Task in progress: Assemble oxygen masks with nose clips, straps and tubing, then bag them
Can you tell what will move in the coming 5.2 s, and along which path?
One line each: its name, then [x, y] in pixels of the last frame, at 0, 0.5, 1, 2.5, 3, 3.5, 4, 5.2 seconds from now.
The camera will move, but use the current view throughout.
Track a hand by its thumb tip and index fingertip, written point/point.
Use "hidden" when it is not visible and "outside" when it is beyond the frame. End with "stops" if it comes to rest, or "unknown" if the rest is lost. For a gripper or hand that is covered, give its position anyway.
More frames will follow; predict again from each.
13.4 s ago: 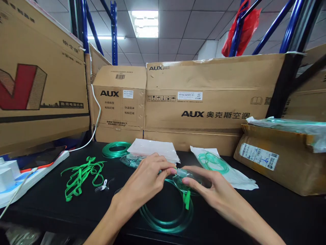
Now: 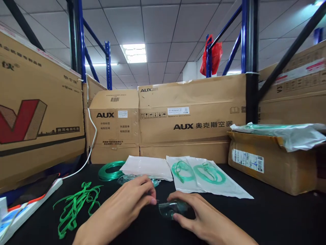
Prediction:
clear oxygen mask: [173, 208] [181, 205] [179, 211] [184, 205] [180, 187] [177, 201] [174, 200] [180, 197]
metal nose clip strip: [157, 201] [168, 202] [168, 206] [168, 202] [168, 181] [174, 186] [175, 190] [173, 188]
left hand: [154, 196]/[154, 202] [167, 199]/[168, 203] [167, 201]/[169, 210] [171, 192]/[167, 199] [169, 173]/[166, 185] [170, 182]/[174, 193] [180, 192]/[178, 197] [172, 195]/[177, 191]
right hand: [176, 216]/[168, 200] [174, 201]/[169, 199] [173, 204]/[167, 202] [179, 199]/[170, 196] [174, 191]/[172, 179] [175, 183]/[176, 187] [178, 189]/[182, 194] [175, 189]/[175, 192]

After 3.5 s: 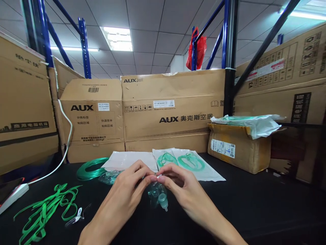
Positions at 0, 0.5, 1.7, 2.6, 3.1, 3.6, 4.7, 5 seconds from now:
clear oxygen mask: [158, 191] [156, 190] [161, 188] [158, 200] [159, 193] [161, 189] [157, 190] [159, 198]
metal nose clip strip: [157, 177] [159, 180] [155, 180] [162, 199] [157, 189] [159, 183] [157, 194] [159, 207]
left hand: [152, 174]/[155, 184] [161, 183]/[160, 188] [153, 187]/[158, 182] [162, 202]/[161, 198] [159, 197]/[160, 189] [159, 189]/[161, 175] [162, 195]/[156, 196] [164, 209]/[160, 210]
right hand: [156, 175]/[157, 178] [159, 180]/[163, 185] [156, 181]/[156, 183] [165, 194]/[163, 193] [159, 186]/[159, 182] [161, 183]/[161, 186] [157, 198]/[161, 197] [161, 210]/[162, 213]

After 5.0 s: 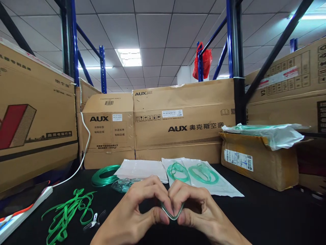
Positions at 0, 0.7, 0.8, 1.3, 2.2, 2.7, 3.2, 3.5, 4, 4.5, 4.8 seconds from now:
clear oxygen mask: [172, 208] [175, 206] [176, 206] [172, 206] [170, 199] [171, 205] [169, 203] [170, 207] [175, 222] [169, 187] [173, 190]
metal nose clip strip: [173, 216] [175, 215] [176, 215] [171, 224] [172, 219] [172, 212] [170, 213] [170, 218] [176, 232] [166, 196] [163, 186]
left hand: [177, 217]/[173, 220] [168, 205]/[177, 210] [167, 203]/[176, 210] [161, 207]/[168, 224] [163, 206]/[173, 219] [168, 212]/[166, 211] [172, 221]/[168, 215] [174, 222]/[171, 217] [175, 218]/[174, 235] [166, 178]/[166, 179] [98, 184]/[100, 187]
right hand: [175, 219]/[175, 222] [173, 217]/[177, 214] [178, 217]/[180, 217] [174, 223]/[169, 237] [175, 210]/[171, 227] [176, 216]/[173, 208] [177, 205]/[173, 215] [177, 210]/[173, 221] [174, 218]/[176, 237] [165, 191]/[164, 174] [169, 194]/[166, 179]

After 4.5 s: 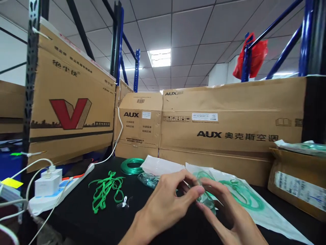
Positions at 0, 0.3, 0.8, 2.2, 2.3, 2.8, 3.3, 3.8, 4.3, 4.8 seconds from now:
clear oxygen mask: [205, 198] [207, 203] [207, 208] [205, 234] [202, 235] [196, 214] [197, 211] [194, 207] [197, 211] [201, 206]
metal nose clip strip: [201, 207] [194, 194] [195, 199] [194, 228] [190, 231] [185, 208] [188, 204] [190, 198] [189, 205] [193, 196]
green elastic strap: hidden [119, 194] [126, 188] [179, 208] [181, 205] [184, 194] [184, 188] [185, 185] [193, 186] [202, 228]
left hand: [204, 188]/[203, 188] [130, 173]/[130, 176] [123, 184]/[122, 186] [176, 201]/[176, 202] [180, 196]/[178, 198] [184, 183]/[184, 186] [183, 178]/[183, 179] [181, 178]/[183, 180] [191, 184]/[188, 192] [185, 176]/[183, 175]
right hand: [200, 200]/[199, 182] [203, 206]/[198, 188] [203, 211]/[196, 194] outside/[196, 226] outside/[193, 229] [191, 219]/[182, 200] [196, 211]/[185, 189] [196, 207]/[186, 183] [193, 218]/[185, 189] [201, 205]/[190, 189]

